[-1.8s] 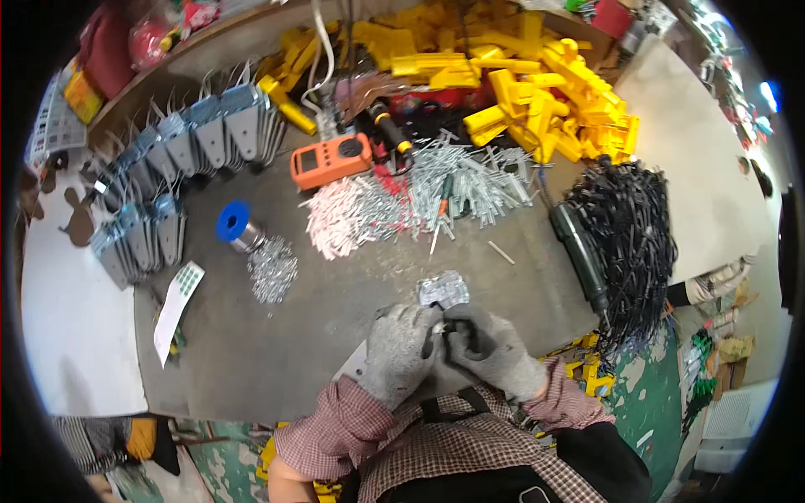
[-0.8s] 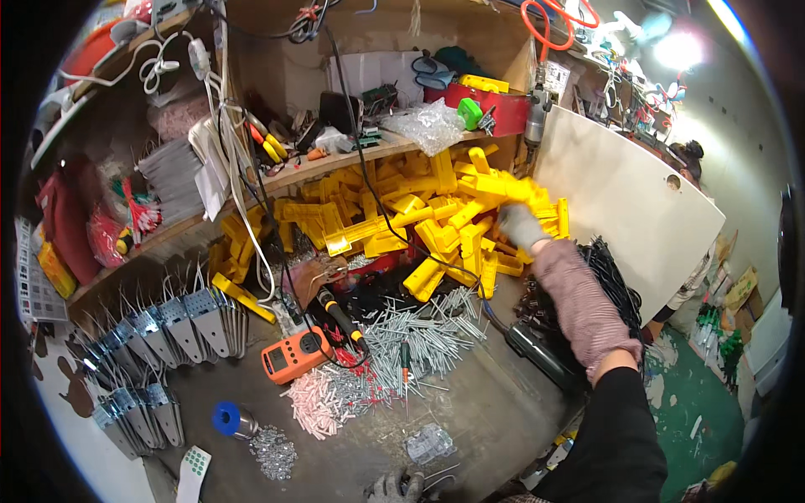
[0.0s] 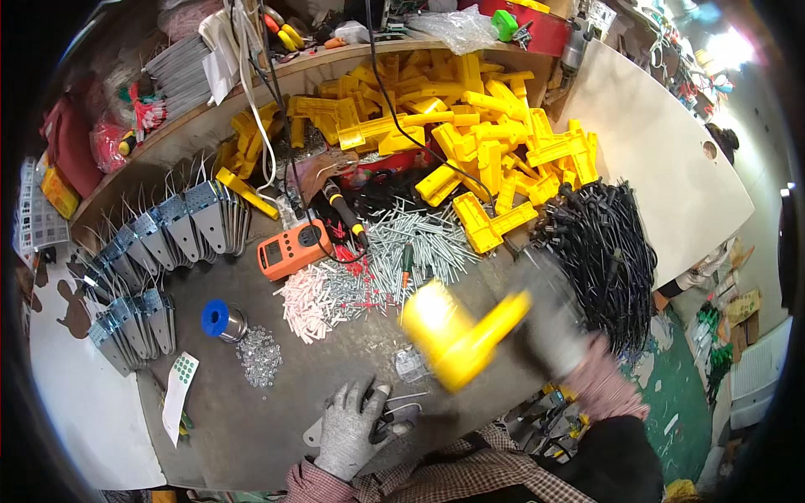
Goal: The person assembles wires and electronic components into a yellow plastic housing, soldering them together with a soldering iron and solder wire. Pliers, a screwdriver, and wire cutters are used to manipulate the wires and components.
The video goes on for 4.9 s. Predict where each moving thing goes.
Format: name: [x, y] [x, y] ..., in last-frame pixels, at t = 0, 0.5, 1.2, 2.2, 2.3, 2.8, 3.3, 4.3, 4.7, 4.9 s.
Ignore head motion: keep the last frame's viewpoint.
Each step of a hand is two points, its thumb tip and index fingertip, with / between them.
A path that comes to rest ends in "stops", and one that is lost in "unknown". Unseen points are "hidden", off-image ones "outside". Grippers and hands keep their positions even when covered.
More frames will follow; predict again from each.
tapered metal plate with white wires: [346, 426] [369, 419] hidden [366, 427] [367, 432] [354, 420] [354, 423] [356, 420] [353, 421] [350, 424]
yellow T-shaped plastic housing: [459, 337] [430, 391] [425, 394] [431, 398] [432, 393] [444, 374] [402, 377] [412, 376] [406, 380] [402, 382]
dark green electric screwdriver: [558, 292] [558, 292] [558, 292] [558, 292] [558, 292] [558, 292] [558, 292] [556, 257] [499, 298] [500, 316]
left hand: [403, 429]/[385, 388] [443, 299]/[444, 289] [447, 328]/[453, 304] [422, 406]/[426, 387] [418, 406]/[419, 388] [399, 424]/[376, 388] [401, 423]/[370, 389] [407, 423]/[377, 391] [401, 425]/[372, 391] [401, 426]/[373, 392]
right hand: [530, 284]/[520, 277] [485, 248]/[484, 245] [475, 392]/[461, 386] [452, 413]/[444, 409] [447, 427]/[435, 424] [457, 399]/[452, 372] [429, 400]/[422, 368] [560, 250]/[555, 241] [536, 262]/[515, 255] [527, 282]/[514, 275]

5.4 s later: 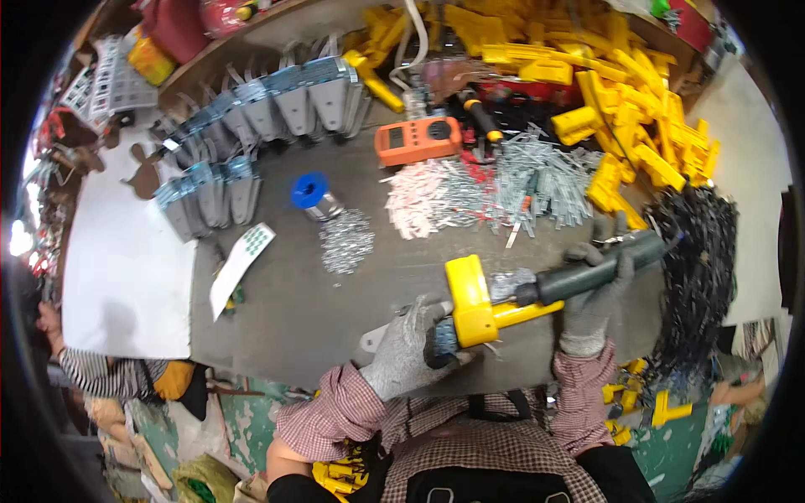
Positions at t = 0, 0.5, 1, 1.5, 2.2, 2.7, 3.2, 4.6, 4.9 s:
dark green electric screwdriver: [594, 269] [588, 269] [590, 276] [591, 275] [605, 287] [595, 300] stops
left hand: [454, 348]/[437, 304] [368, 299]/[361, 291] [443, 333]/[432, 322] [438, 327]/[437, 314] [366, 215]/[366, 206] [430, 346]/[424, 341] [442, 350]/[433, 345] [436, 350]/[428, 337] [441, 351]/[432, 346]
right hand: [626, 253]/[620, 221] [624, 254]/[613, 218] [630, 265]/[615, 246] [634, 264]/[617, 247] [647, 284]/[636, 246] [639, 291]/[625, 260] [638, 297]/[624, 278] [635, 297]/[623, 256] [637, 296]/[621, 274]

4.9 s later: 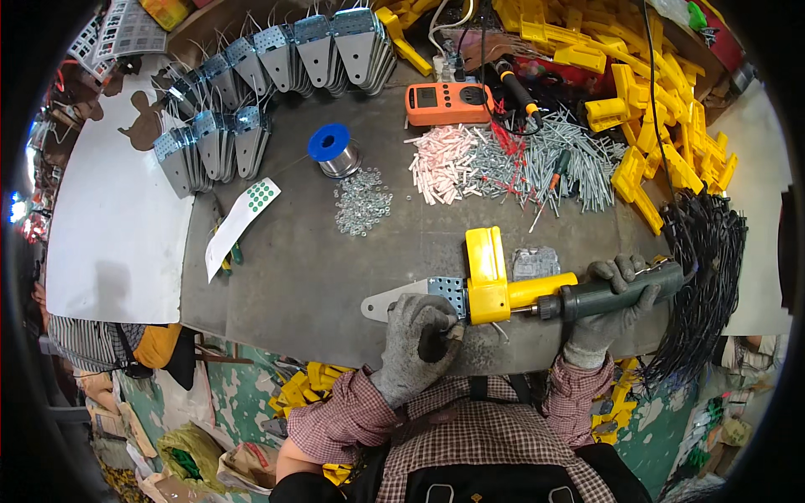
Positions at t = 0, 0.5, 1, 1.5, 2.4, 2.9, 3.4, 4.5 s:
tapered metal plate with white wires: [418, 299] [416, 300] [415, 303] [426, 305] [427, 298] [449, 300] [426, 325] [423, 313]
yellow T-shaped plastic housing: [496, 284] [494, 285] [493, 290] [500, 290] [494, 287] [501, 288] [482, 310] [480, 309]
dark green electric screwdriver: [614, 292] [613, 292] [613, 303] [656, 242] [649, 265] stops
black power cord with plug: hidden hidden hidden hidden hidden [734, 328] [615, 237] [598, 183]
left hand: [453, 329]/[446, 322] [456, 329]/[454, 316] [461, 333]/[456, 324] [430, 295]/[417, 275] [460, 176]/[466, 157] [445, 275]/[449, 259] [419, 305]/[423, 289] [450, 214]/[459, 207]
right hand: [656, 288]/[642, 264] [659, 287]/[642, 268] [660, 302]/[640, 275] [650, 252]/[656, 228] [718, 263]/[734, 264] [743, 310]/[744, 300] [610, 186]/[607, 162] [499, 226]/[491, 221]

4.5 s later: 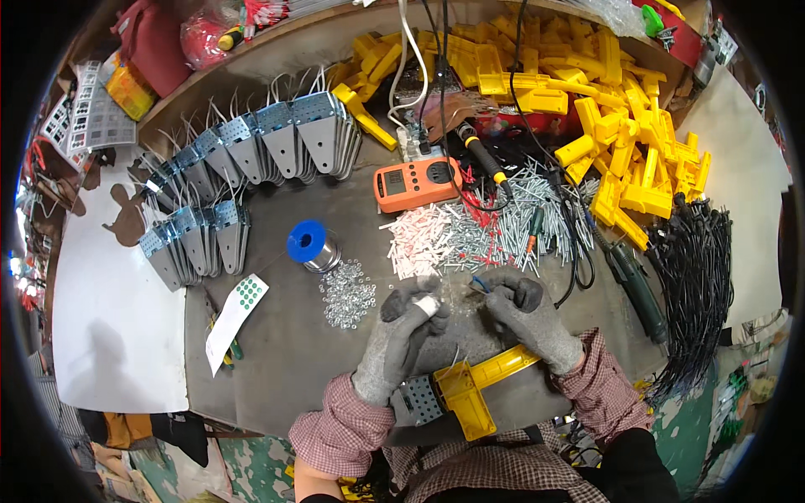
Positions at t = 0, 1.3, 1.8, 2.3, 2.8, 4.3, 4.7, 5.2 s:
black power cord with plug: [575, 239] [577, 246] [584, 244] [584, 250] [582, 248] [604, 243] [588, 251] [590, 250]
left hand: [433, 300]/[442, 288] [474, 328]/[470, 304] [380, 228]/[370, 216] [439, 328]/[436, 313] [445, 330]/[448, 311] [318, 328]/[328, 323] [469, 264]/[468, 243] [467, 326]/[454, 302]
right hand: [482, 302]/[475, 295] [475, 305]/[467, 291] [474, 311]/[459, 305] [468, 333]/[455, 326] [477, 319]/[463, 302] [514, 297]/[500, 276] [471, 361]/[465, 341] [492, 271]/[479, 280]

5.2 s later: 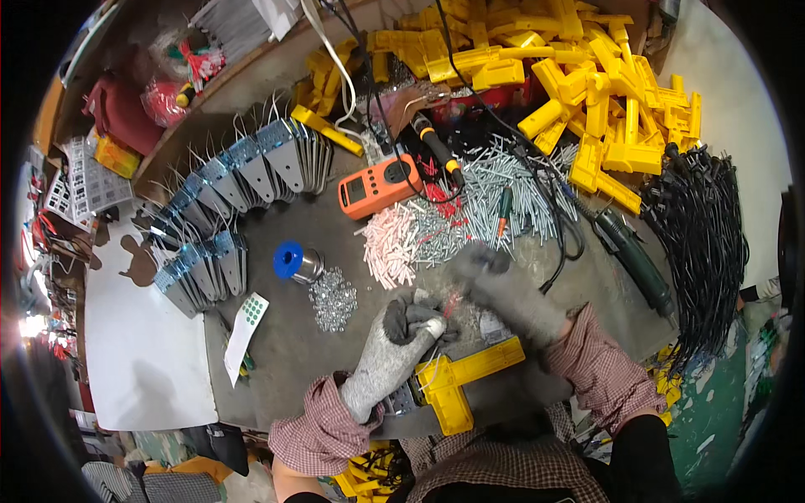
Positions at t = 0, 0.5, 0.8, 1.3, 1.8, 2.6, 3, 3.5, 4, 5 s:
black power cord with plug: [563, 226] [551, 227] [548, 229] [548, 233] [547, 234] [534, 238] [531, 238] [520, 241] [511, 247] [528, 243]
left hand: [437, 321]/[426, 299] [424, 321]/[426, 311] [449, 394]/[440, 373] [456, 403]/[456, 393] [444, 369]/[441, 348] [437, 354]/[438, 339] [437, 355]/[429, 338] [436, 355]/[434, 341] [442, 369]/[433, 339] [445, 363]/[439, 341]
right hand: [457, 264]/[451, 273] [454, 317]/[450, 313] [460, 357]/[440, 342] [455, 351]/[449, 326] [470, 345]/[451, 333] [448, 321]/[443, 318] [451, 346]/[451, 339] [448, 352]/[447, 343] [452, 357]/[447, 351] [461, 356]/[459, 339]

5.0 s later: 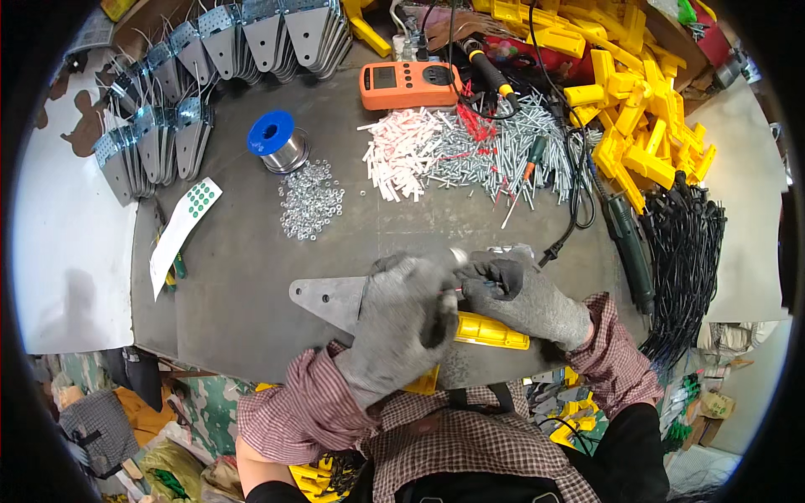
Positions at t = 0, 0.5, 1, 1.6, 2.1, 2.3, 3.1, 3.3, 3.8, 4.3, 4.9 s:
left hand: [450, 301]/[452, 271] [449, 287]/[463, 242] [456, 272]/[453, 234] [466, 252]/[465, 227] [364, 259]/[357, 237] [351, 266]/[342, 246] [420, 275]/[408, 243] [395, 233]/[389, 201] [418, 347]/[445, 328] [431, 331]/[452, 305] [440, 319]/[438, 299]
right hand: [467, 297]/[463, 277] [472, 296]/[473, 275] [472, 273]/[469, 254] [403, 256]/[406, 246] [260, 269]/[259, 267] [255, 268]/[254, 268] [430, 241]/[421, 230] [461, 268]/[458, 261] [456, 284]/[446, 273] [522, 318]/[505, 300] [471, 299]/[460, 285]

